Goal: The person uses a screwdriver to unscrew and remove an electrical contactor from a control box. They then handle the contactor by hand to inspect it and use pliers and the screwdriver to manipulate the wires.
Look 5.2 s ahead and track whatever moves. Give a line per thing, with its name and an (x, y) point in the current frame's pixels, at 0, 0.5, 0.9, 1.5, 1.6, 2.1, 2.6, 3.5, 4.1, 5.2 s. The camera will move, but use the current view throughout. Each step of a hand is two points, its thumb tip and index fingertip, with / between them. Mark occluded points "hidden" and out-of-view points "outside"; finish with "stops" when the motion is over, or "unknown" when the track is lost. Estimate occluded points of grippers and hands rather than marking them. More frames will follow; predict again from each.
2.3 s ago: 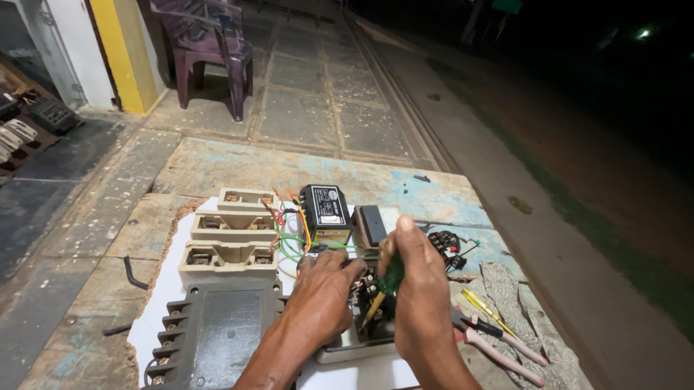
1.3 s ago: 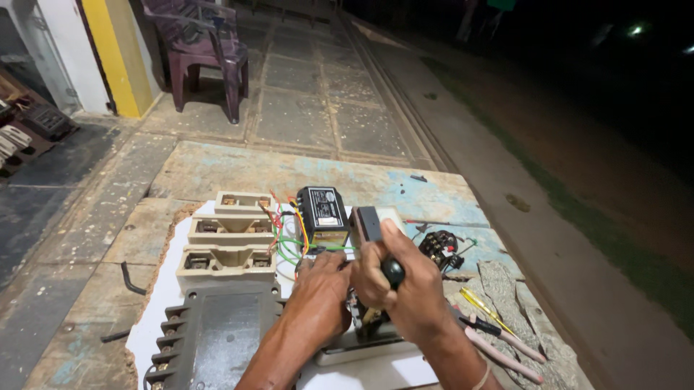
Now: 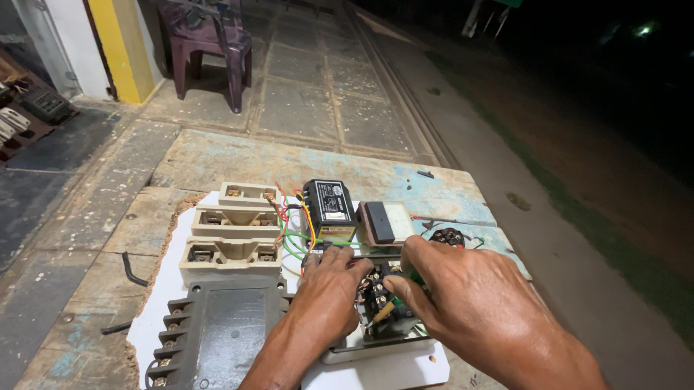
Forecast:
green-handled screwdriver: (395, 300) (402, 295) (525, 247) (460, 297) (452, 301) (447, 299) (447, 315) (439, 328) (436, 322) (430, 302)
black and grey electrical contactor: (375, 296) (377, 293) (391, 299) (405, 303) (408, 301) (411, 294) (405, 297) (393, 317) (395, 306) (390, 308)
bunch of green wires: hidden hidden (426, 316) (426, 316) (426, 316) (422, 306) (420, 318) (415, 312) (412, 316) (412, 325)
left hand: (343, 308)/(369, 261) (343, 307)/(369, 260) (353, 288)/(359, 253) (389, 318)/(400, 262) (412, 326)/(410, 257) (423, 320)/(413, 253) (416, 326)/(410, 258) (411, 269)/(407, 271) (395, 272)/(395, 268) (387, 277)/(383, 275)
right hand: (393, 287)/(421, 275) (392, 287)/(412, 263) (575, 208)/(562, 222) (445, 301)/(448, 296) (438, 304)/(444, 307) (443, 307)/(448, 311) (445, 325)/(446, 322) (416, 332)/(416, 309) (428, 326)/(432, 316) (419, 305)/(416, 301)

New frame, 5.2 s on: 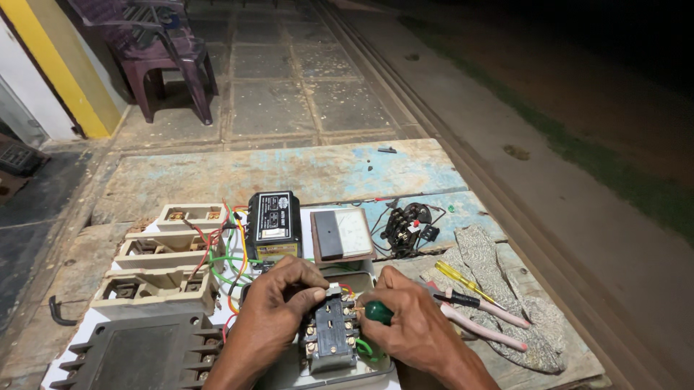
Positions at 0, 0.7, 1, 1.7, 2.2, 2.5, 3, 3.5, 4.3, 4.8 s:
green-handled screwdriver: (380, 313) (385, 304) (386, 295) (381, 348) (397, 332) (388, 314) (385, 295) (398, 287) (391, 323) (386, 279)
bunch of green wires: (363, 342) (363, 339) (363, 335) (362, 327) (370, 326) (371, 335) (374, 335) (374, 327) (370, 313) (366, 295)
right hand: (366, 319)/(365, 313) (372, 306)/(375, 297) (371, 297)/(367, 274) (380, 368)/(375, 340) (381, 332)/(379, 285) (374, 321)/(370, 290) (362, 307)/(361, 297) (357, 296)/(364, 280) (371, 329)/(382, 295) (364, 286)/(369, 288)

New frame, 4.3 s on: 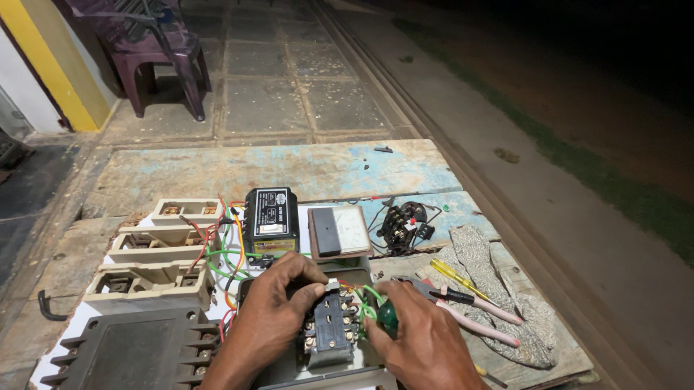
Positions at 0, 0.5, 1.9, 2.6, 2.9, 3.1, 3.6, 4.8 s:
green-handled screwdriver: (388, 317) (384, 274) (412, 259) (399, 308) (412, 302) (450, 296) (487, 265) (432, 277)
black and grey electrical contactor: (329, 326) (329, 327) (334, 339) (330, 337) (329, 334) (327, 332) (326, 330) (338, 323)
bunch of green wires: (368, 308) (363, 289) (384, 275) (382, 268) (382, 268) (381, 269) (375, 270) (375, 270)
left hand: (323, 291)/(319, 293) (320, 293)/(317, 292) (371, 301)/(350, 294) (367, 288)/(359, 281) (370, 292)/(367, 257) (368, 298)/(368, 255) (370, 299)/(368, 239) (364, 301)/(364, 251)
right hand: (369, 323)/(379, 290) (363, 280)/(367, 283) (387, 258)/(391, 260) (377, 315)/(397, 326) (378, 304)/(388, 305) (453, 228)/(426, 263) (569, 200)/(522, 239) (470, 241)/(441, 272)

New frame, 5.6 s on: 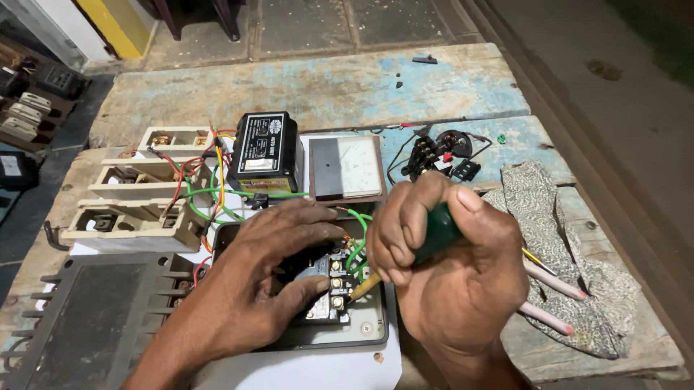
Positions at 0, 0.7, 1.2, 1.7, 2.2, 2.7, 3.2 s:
green-handled screwdriver: (401, 259) (403, 268) (418, 266) (401, 266) (389, 271) (368, 284) (360, 289)
black and grey electrical contactor: (323, 286) (321, 295) (312, 280) (312, 281) (324, 306) hidden hidden
left hand: (324, 288)/(341, 234) (331, 291)/(346, 263) (306, 252)/(314, 232) (310, 259)/(321, 234) (356, 329)/(361, 282) (353, 314)/(368, 285) (346, 312)/(354, 292)
right hand: (476, 193)/(422, 240) (485, 213)/(425, 251) (516, 211)/(451, 240) (486, 211)/(426, 240) (465, 214)/(405, 243) (434, 216)/(380, 244) (410, 223)/(354, 253)

